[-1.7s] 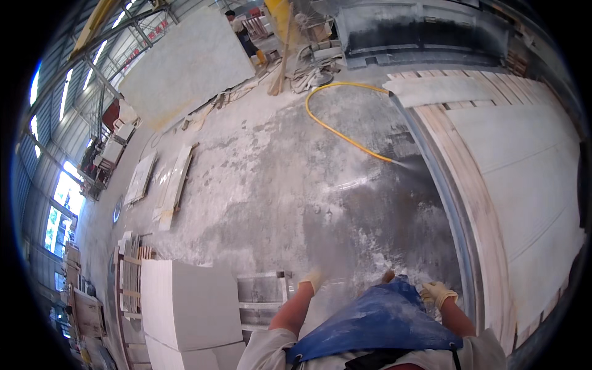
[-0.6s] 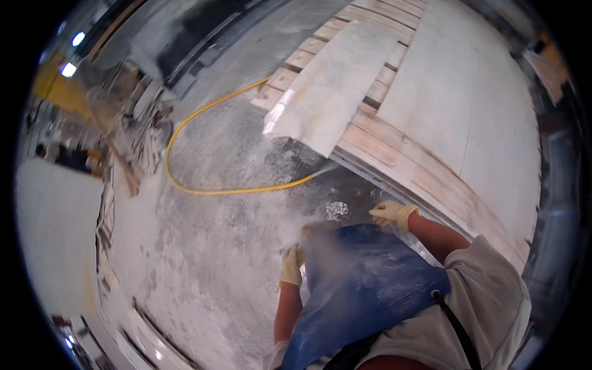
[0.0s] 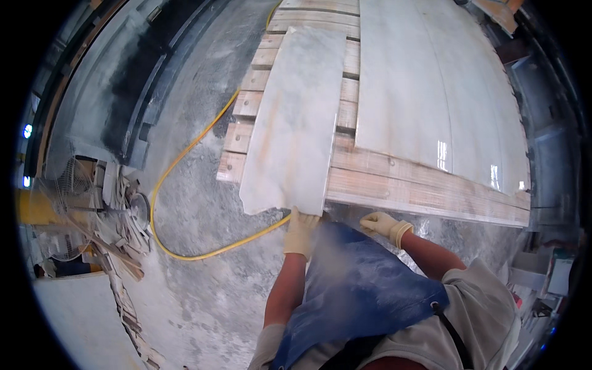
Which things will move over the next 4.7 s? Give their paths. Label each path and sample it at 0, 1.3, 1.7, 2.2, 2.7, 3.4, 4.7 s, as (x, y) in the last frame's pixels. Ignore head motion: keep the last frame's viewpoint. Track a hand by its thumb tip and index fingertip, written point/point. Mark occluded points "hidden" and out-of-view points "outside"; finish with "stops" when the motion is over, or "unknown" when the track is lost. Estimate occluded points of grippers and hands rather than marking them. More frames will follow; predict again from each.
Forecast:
long white marble offcut with orange streak: (294, 120) (266, 219) (278, 206) (286, 206) (295, 254) (301, 365) outside
left hand: (304, 224)/(310, 208) (245, 311)/(254, 306) (271, 308)/(281, 308) (273, 306)/(286, 303) (328, 325)/(329, 324) outside outside
right hand: (362, 223)/(361, 225) (333, 136)/(341, 124) (293, 101)/(303, 88) (284, 76)/(300, 62) (228, 172)/(229, 147) (230, 340)/(227, 334) outside

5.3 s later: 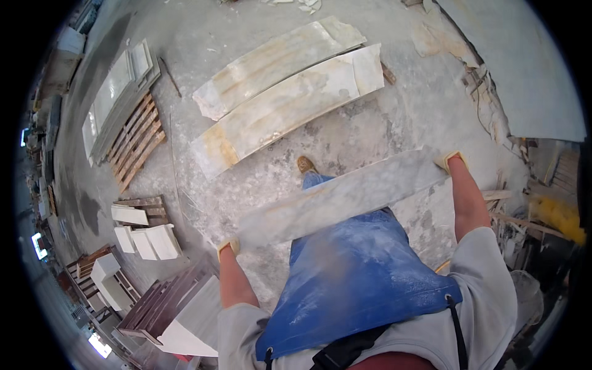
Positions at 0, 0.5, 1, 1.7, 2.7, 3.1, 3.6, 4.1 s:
long white marble offcut with orange streak: (342, 197) (323, 154) (299, 100) (305, 101) (305, 101) (305, 101) hidden hidden
left hand: (236, 242)/(235, 239) (219, 202)/(217, 209) (222, 144)/(222, 157) (241, 152)/(235, 161) (258, 78)/(256, 84) (348, 109)/(343, 109) (419, 188)/(414, 183) (454, 222)/(447, 216)
right hand: (434, 157)/(441, 157) (402, 114)/(412, 116) (366, 63)/(381, 66) (366, 87)/(379, 85) (351, 139)/(360, 146) (351, 222)/(349, 228) (385, 255)/(378, 257) (408, 286)/(397, 286)

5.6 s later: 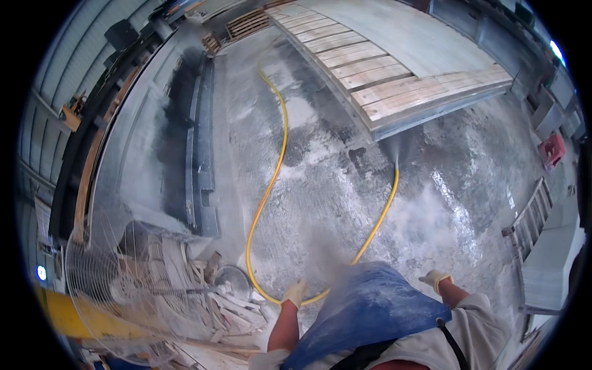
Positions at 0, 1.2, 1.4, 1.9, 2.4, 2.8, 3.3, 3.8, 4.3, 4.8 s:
short grey marble offcut with jagged end: (290, 10) (290, 10) (290, 10) (290, 10) (290, 10) (290, 10) (285, 11) (289, 14) (284, 10) (276, 14)
left hand: (305, 287)/(303, 283) (262, 150)/(265, 154) (246, 116)/(245, 116) (247, 103)/(248, 111) (243, 88)/(244, 93) (235, 55)/(237, 60) (242, 57)/(242, 62) (248, 46)/(248, 51) (262, 25)/(263, 28) (271, 15)/(273, 18)
right hand: (420, 280)/(428, 280) (319, 106)/(327, 111) (315, 98)/(322, 103) (281, 67)/(287, 69) (269, 44)/(274, 45) (272, 25)/(277, 25) (284, 18)/(287, 16) (291, 19)/(293, 15) (284, 16)/(288, 12) (272, 22)/(277, 19)

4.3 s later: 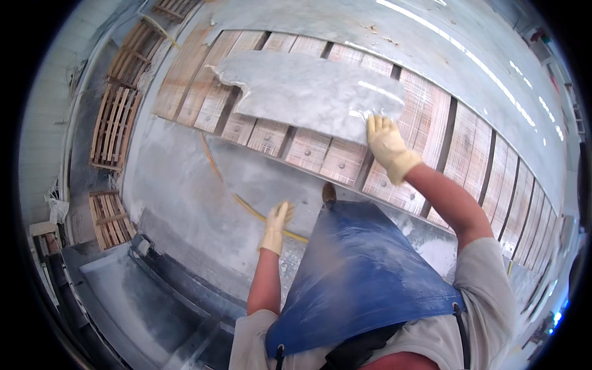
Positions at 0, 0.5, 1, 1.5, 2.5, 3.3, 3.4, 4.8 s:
short grey marble offcut with jagged end: (314, 94) (384, 178) (426, 207) (438, 214) (479, 317) (497, 316) (499, 316) (530, 312)
left hand: (285, 203)/(288, 201) (343, 185)/(340, 176) (369, 205)/(370, 194) (397, 185)/(393, 178) (483, 318)/(475, 314) (500, 322)/(497, 321) (502, 321)/(499, 321) (534, 305)/(532, 305)
right hand: (392, 155)/(377, 119) (435, 247)/(438, 226) (476, 237)/(476, 230) (458, 240)/(447, 246) (429, 342)/(421, 334) (464, 335)/(457, 332) (465, 335)/(458, 332) (512, 331)/(511, 329)

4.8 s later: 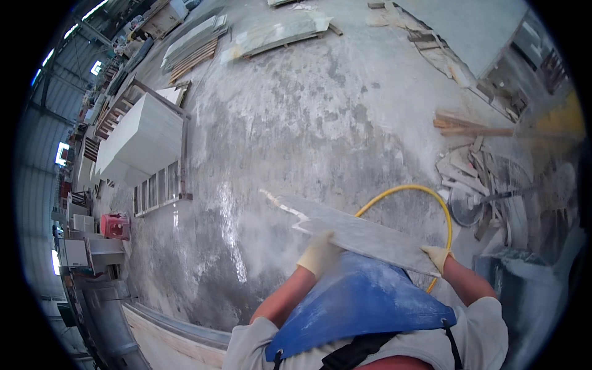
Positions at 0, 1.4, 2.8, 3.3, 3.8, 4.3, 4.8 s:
short grey marble offcut with jagged end: (356, 234) (295, 39) (275, 14) (281, 17) (285, 18) (283, 23) (278, 24)
left hand: (334, 235)/(336, 229) (275, 35)/(278, 40) (265, 10)/(267, 14) (271, 15)/(273, 19) (274, 21)/(275, 23) (281, 29)/(281, 31) (266, 32)/(267, 37)
right hand: (423, 247)/(418, 254) (339, 39)/(339, 46) (303, 16)/(308, 20) (305, 14)/(310, 19) (304, 11)/(310, 13) (305, 16)/(310, 19) (306, 20)/(311, 23)

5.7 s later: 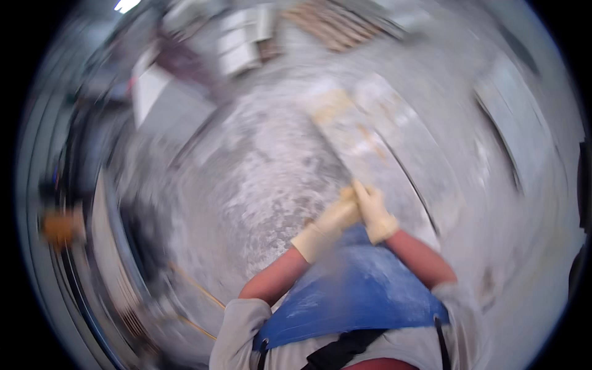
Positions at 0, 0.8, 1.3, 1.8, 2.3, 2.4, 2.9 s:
left hand: (355, 197)/(366, 191) (220, 241)/(207, 229) (141, 233)/(143, 222) (132, 211)/(134, 206) (120, 202)/(122, 197) (120, 200)/(122, 197) (105, 195)/(107, 190)
right hand: (354, 182)/(346, 192) (199, 233)/(209, 230) (148, 220)/(152, 220) (130, 212)/(133, 215) (118, 198)/(122, 203) (114, 200)/(118, 204) (106, 193)/(108, 196)

